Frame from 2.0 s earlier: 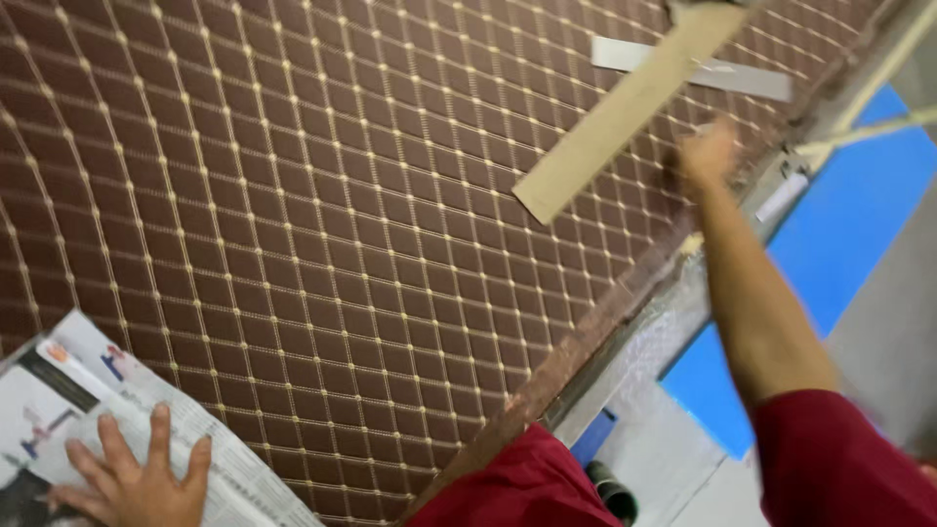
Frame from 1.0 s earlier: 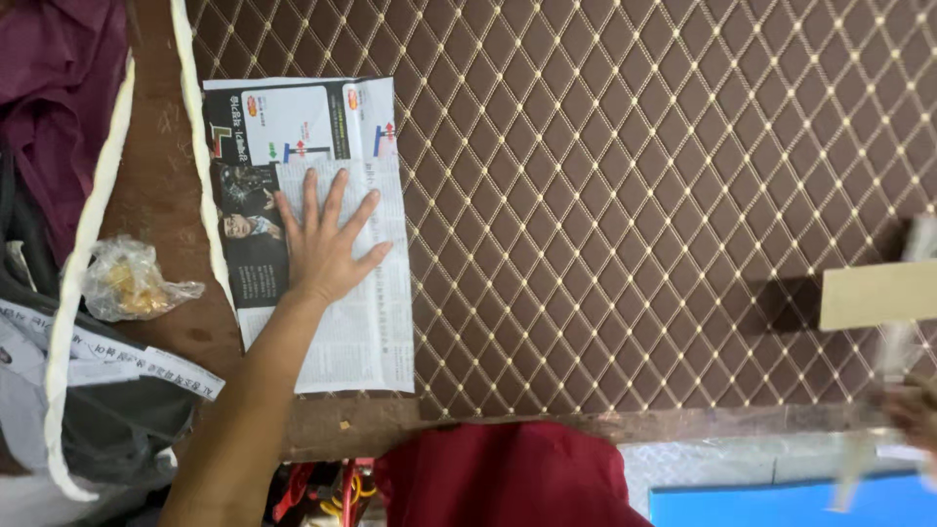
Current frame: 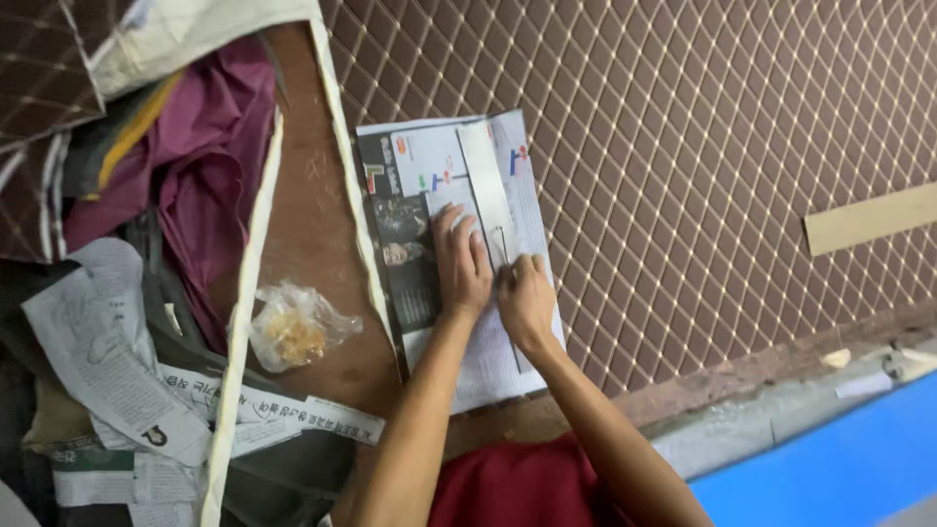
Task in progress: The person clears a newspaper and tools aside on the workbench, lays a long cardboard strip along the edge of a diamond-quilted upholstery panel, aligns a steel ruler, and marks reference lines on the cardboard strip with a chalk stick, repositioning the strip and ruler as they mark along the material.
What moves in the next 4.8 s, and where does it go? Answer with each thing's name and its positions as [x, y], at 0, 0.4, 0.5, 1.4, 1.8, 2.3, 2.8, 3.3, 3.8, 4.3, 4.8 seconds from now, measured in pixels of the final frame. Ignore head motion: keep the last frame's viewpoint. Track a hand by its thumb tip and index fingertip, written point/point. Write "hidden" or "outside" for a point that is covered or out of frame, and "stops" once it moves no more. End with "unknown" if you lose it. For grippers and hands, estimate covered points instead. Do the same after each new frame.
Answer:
folded newspaper: [457, 263] [457, 263] [457, 263] [473, 278] [467, 279] [468, 277] [465, 258] [461, 260] [461, 258] [460, 250] [475, 261]
steel ruler with handle: [496, 246] [513, 236] [516, 240] [515, 248] stops
white chalk marking stick: hidden hidden hidden [584, 371] [582, 371] [581, 368] [569, 253] hidden hidden hidden [587, 225]
left hand: [477, 231]/[475, 212] [467, 318]/[457, 286] [462, 350]/[452, 316] [424, 413]/[420, 380] [423, 413]/[418, 380] [416, 411]/[414, 381] [385, 233]/[388, 215] [372, 150]/[356, 114] [361, 140]/[351, 139] [361, 136]/[349, 140] [389, 210]/[375, 194]
right hand: [506, 266]/[516, 270] [522, 260]/[531, 268] [517, 257]/[532, 254] [570, 365]/[588, 318] [569, 364]/[586, 316] [571, 357]/[584, 316] [554, 250]/[556, 232] [509, 129]/[516, 99] [515, 114]/[519, 109] [513, 105]/[518, 104] [569, 219]/[576, 222]

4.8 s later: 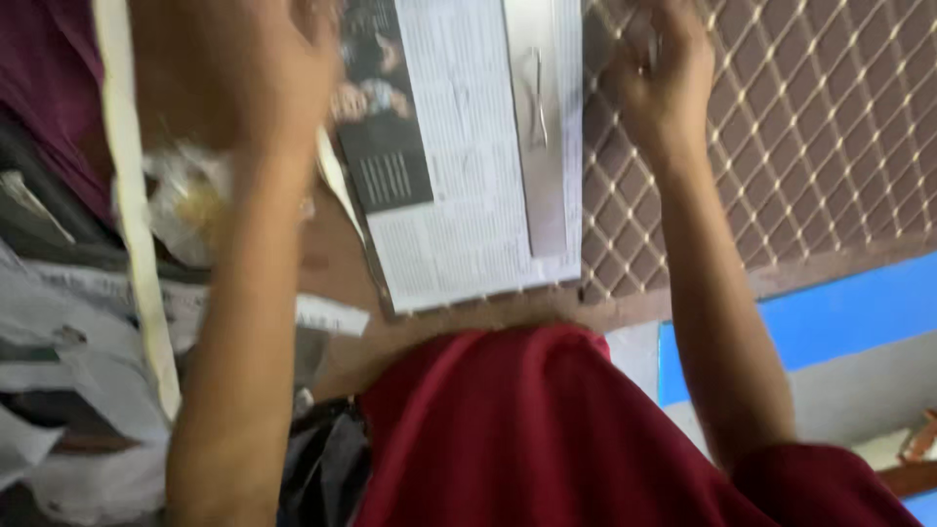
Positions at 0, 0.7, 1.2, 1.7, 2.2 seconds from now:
white chalk marking stick: [650, 51] hidden hidden hidden outside
left hand: [330, 5]/outside [437, 278]/[438, 228] [494, 273]/[503, 237] [613, 302]/[622, 278] [544, 289]/[548, 269]
right hand: [624, 37]/[633, 44] [594, 296]/[611, 292] [724, 252]/[717, 249] outside outside

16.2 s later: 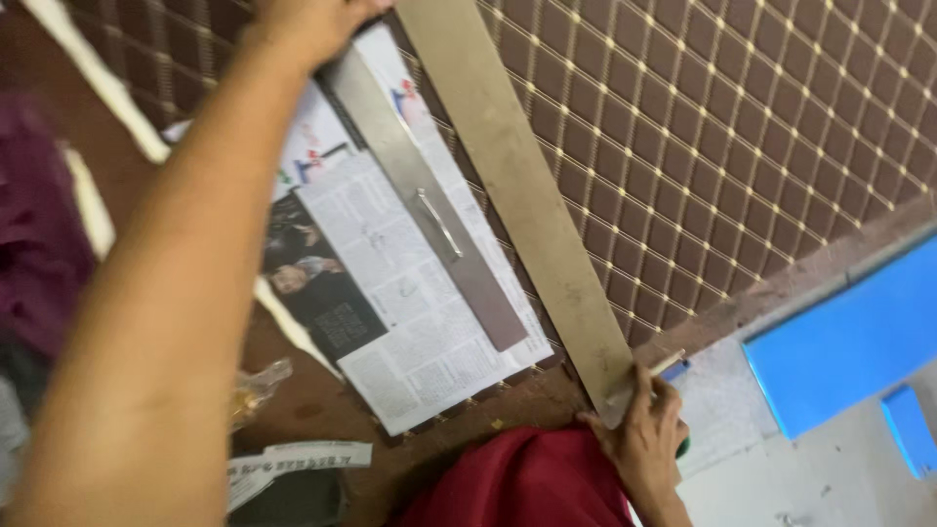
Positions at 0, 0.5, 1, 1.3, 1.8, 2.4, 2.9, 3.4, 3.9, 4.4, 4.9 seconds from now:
long tan cardboard strip: [490, 124] [479, 87] [427, 74] outside outside outside outside outside outside outside outside
white chalk marking stick: [662, 367] [649, 380] [790, 156] outside outside outside outside outside outside outside outside
right hand: [585, 417]/[642, 360] [621, 399]/[648, 365] [781, 214]/[775, 163] outside outside outside outside outside outside outside outside

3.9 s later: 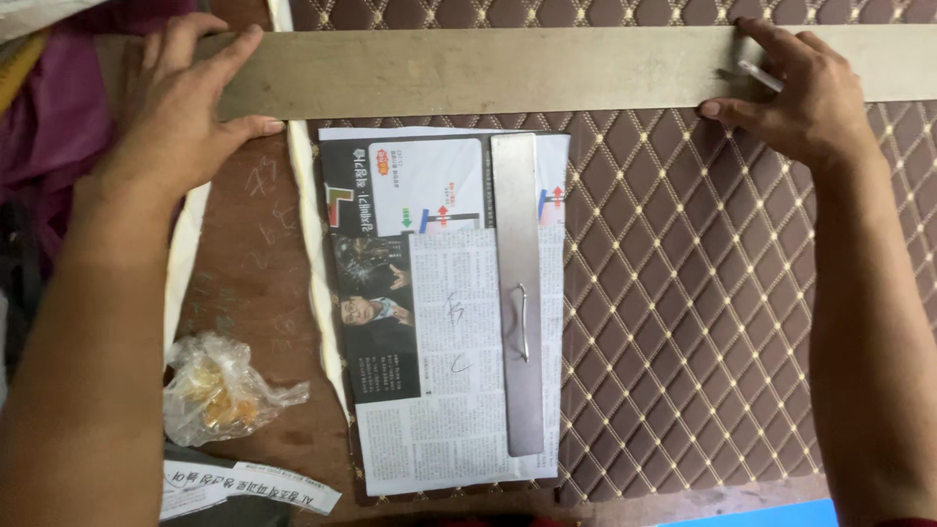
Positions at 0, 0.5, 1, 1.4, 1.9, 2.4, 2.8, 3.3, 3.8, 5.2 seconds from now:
long tan cardboard strip: [578, 69] [573, 68] [571, 68] [575, 67] [578, 67] [571, 68] [574, 68] [558, 66] [549, 65] hidden
white chalk marking stick: [758, 75] [760, 75] [763, 75] [763, 75] [780, 73] [781, 66] [773, 74] [378, 104] [330, 113] [449, 59]
left hand: [277, 134]/[252, 38] [280, 126]/[259, 31] [283, 123]/[260, 28] [280, 126]/[259, 33] [301, 109]/[249, 5] [306, 106]/[263, 17] [309, 97]/[266, 12] [315, 96]/outside [325, 101]/[265, 14] unknown
right hand: [708, 122]/[750, 27] [712, 122]/[755, 29] [710, 122]/[756, 31] [709, 119]/[757, 31] [733, 108]/[778, 25] [732, 119]/[763, 34] [732, 114]/[764, 27] [402, 115]/[377, 89] [344, 115]/[344, 111] [385, 83]/[378, 94]

